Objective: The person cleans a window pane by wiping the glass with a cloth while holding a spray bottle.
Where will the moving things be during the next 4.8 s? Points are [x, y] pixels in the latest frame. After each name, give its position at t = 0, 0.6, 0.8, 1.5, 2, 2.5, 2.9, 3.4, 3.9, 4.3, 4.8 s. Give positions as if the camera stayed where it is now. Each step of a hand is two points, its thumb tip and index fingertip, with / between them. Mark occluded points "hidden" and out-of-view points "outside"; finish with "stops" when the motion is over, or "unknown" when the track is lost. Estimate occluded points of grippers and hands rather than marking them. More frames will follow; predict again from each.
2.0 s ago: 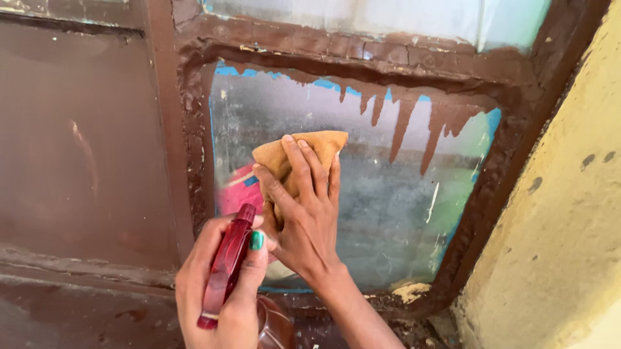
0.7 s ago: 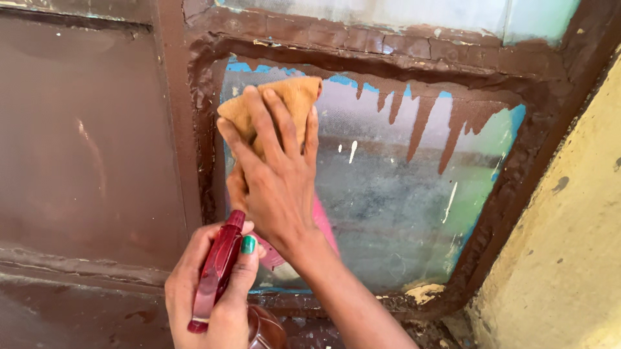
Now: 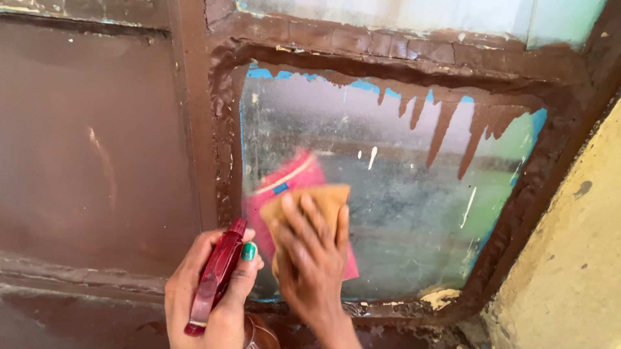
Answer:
orange cloth: [306, 215] [333, 208] [356, 179] [409, 196] [443, 193] [467, 193] [480, 203] [499, 210] [497, 228] [491, 234] [472, 229]
dark red spray bottle: [218, 279] [250, 250] [262, 250] [322, 265] [362, 270] [400, 273] [426, 274] [450, 277] [473, 279] [462, 283] [443, 292]
left hand: [250, 252]/[246, 239] [284, 233]/[281, 225] [297, 233]/[294, 225] [357, 248]/[352, 236] [392, 253]/[387, 243] [430, 256]/[421, 245] [456, 256]/[446, 245] [480, 259]/[468, 250] [499, 269]/[491, 261] [489, 272]/[483, 259] [472, 280]/[466, 273]
right hand: [281, 240]/[275, 219] [308, 229]/[309, 197] [336, 204]/[335, 171] [383, 209]/[394, 182] [423, 203]/[431, 182] [448, 205]/[458, 183] [456, 208]/[465, 192] [473, 211]/[486, 197] [462, 234]/[480, 219] [458, 241]/[471, 224] [436, 237]/[451, 221]

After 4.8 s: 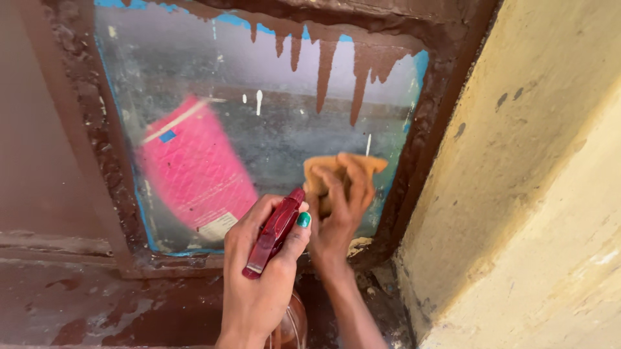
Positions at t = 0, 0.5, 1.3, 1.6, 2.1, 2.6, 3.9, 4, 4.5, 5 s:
orange cloth: [341, 178] [303, 183] [223, 140] [200, 195] [163, 183] [130, 180] [161, 143] [169, 152] [224, 157] [269, 159]
dark red spray bottle: [273, 238] [236, 232] [110, 244] [69, 234] [58, 223] [5, 209] [51, 216] [65, 217] [133, 231] [185, 232]
left hand: [304, 224]/[302, 217] [269, 220]/[264, 206] [147, 229]/[139, 213] [111, 216]/[113, 200] [99, 207]/[96, 195] [51, 192]/[58, 176] [90, 205]/[96, 190] [103, 206]/[108, 189] [168, 213]/[171, 202] [218, 220]/[216, 204]
right hand: [308, 190]/[317, 171] [266, 199]/[278, 183] [202, 151]/[198, 133] [176, 199]/[173, 182] [135, 196]/[124, 178] [93, 201]/[86, 180] [144, 170]/[128, 151] [147, 179]/[134, 162] [206, 178]/[196, 161] [255, 175]/[244, 164]

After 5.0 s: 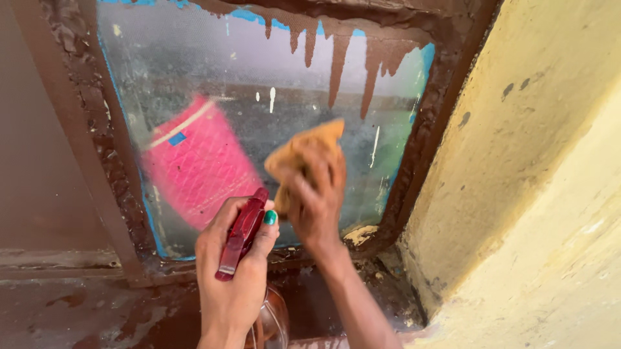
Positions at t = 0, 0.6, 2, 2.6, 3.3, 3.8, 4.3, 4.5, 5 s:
orange cloth: [303, 161] [343, 184] [405, 164] [402, 187] [373, 212] [332, 208] [308, 203] [291, 204] [246, 220]
dark red spray bottle: [242, 238] [291, 230] [392, 243] [384, 252] [337, 260] [275, 274] [218, 287] [201, 291] [129, 312]
left hand: [272, 224]/[268, 208] [315, 217]/[309, 205] [416, 229]/[404, 228] [404, 236]/[394, 234] [361, 247]/[355, 234] [308, 259]/[300, 242] [256, 262]/[250, 247] [238, 270]/[232, 251] [174, 284]/[166, 272]
right hand: [290, 177]/[280, 167] [321, 195]/[327, 186] [388, 167]/[394, 153] [385, 186]/[391, 175] [345, 219]/[357, 207] [305, 220]/[315, 198] [302, 208]/[291, 198] [278, 212]/[269, 202] [226, 237]/[218, 223]

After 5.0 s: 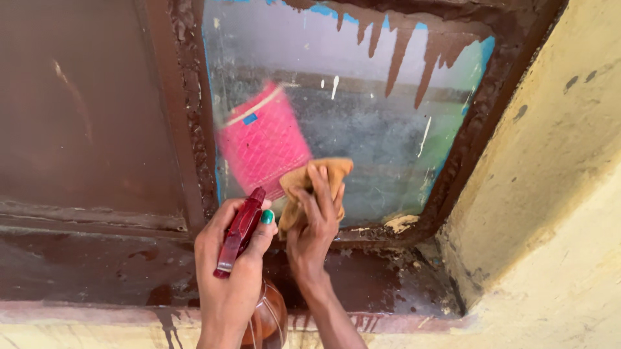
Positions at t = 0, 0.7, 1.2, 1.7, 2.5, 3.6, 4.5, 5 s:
orange cloth: [312, 187] [274, 150] [240, 154] [232, 175] [295, 173] [320, 177] [263, 148] [243, 156]
dark red spray bottle: [240, 237] [206, 237] [187, 228] [177, 226] [195, 226] [230, 226] [185, 221] [207, 219]
left hand: [270, 221]/[264, 213] [236, 222]/[233, 212] [216, 217]/[215, 204] [207, 216]/[206, 204] [223, 216]/[221, 208] [257, 216]/[255, 207] [215, 209]/[211, 196] [232, 200]/[226, 197]
right hand: [296, 200]/[292, 187] [259, 170]/[253, 153] [217, 185]/[215, 163] [217, 204]/[212, 189] [287, 172]/[302, 160] [310, 176]/[339, 157] [242, 157]/[243, 135] [219, 190]/[214, 162]

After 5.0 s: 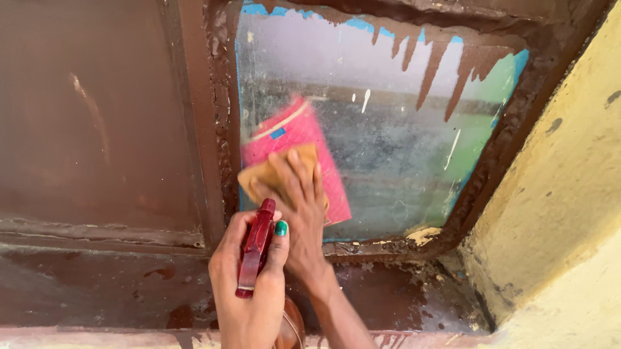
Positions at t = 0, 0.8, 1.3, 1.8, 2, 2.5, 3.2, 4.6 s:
orange cloth: [282, 176] [354, 178] [399, 169] [443, 157] [428, 192] [459, 192] [491, 190] [500, 171]
dark red spray bottle: [256, 250] [328, 245] [381, 248] [401, 247] [415, 241] [454, 248] [505, 251] [510, 256]
left hand: [281, 228]/[274, 224] [352, 228]/[340, 221] [405, 229]/[392, 229] [422, 229]/[412, 228] [436, 226]/[427, 221] [474, 232]/[464, 230] [527, 233]/[514, 227] [527, 231]/[513, 231]
right hand: [258, 214]/[252, 183] [335, 209]/[332, 186] [392, 190]/[378, 170] [420, 166]/[419, 159] [408, 210]/[407, 200] [438, 207]/[440, 199] [475, 207]/[478, 191] [482, 177]/[491, 148]

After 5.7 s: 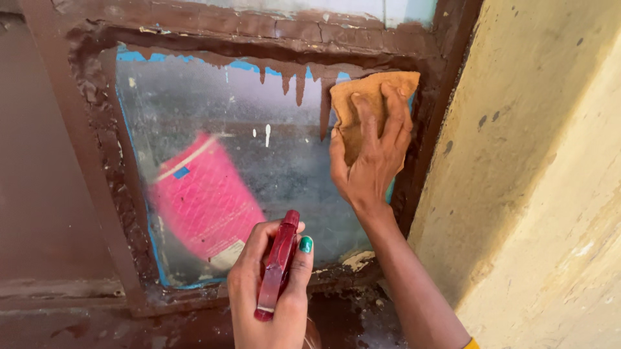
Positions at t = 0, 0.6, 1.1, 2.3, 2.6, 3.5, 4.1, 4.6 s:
orange cloth: [369, 111] [346, 94] [333, 80] [349, 196] [383, 113] [362, 176] [339, 141] [320, 136]
dark red spray bottle: [278, 267] [223, 251] [174, 261] [279, 237] [294, 236] [329, 225] [288, 230] [272, 239]
left hand: [306, 241]/[295, 231] [261, 223]/[254, 210] [213, 232]/[210, 215] [303, 229]/[286, 218] [311, 235]/[297, 227] [352, 211]/[333, 199] [313, 207]/[298, 196] [298, 213]/[285, 205]
right hand: [338, 135]/[357, 100] [319, 110]/[330, 82] [312, 94]/[319, 70] [328, 216]/[335, 181] [361, 154]/[367, 102] [346, 196]/[347, 170] [328, 163]/[324, 132] [310, 160]/[301, 127]

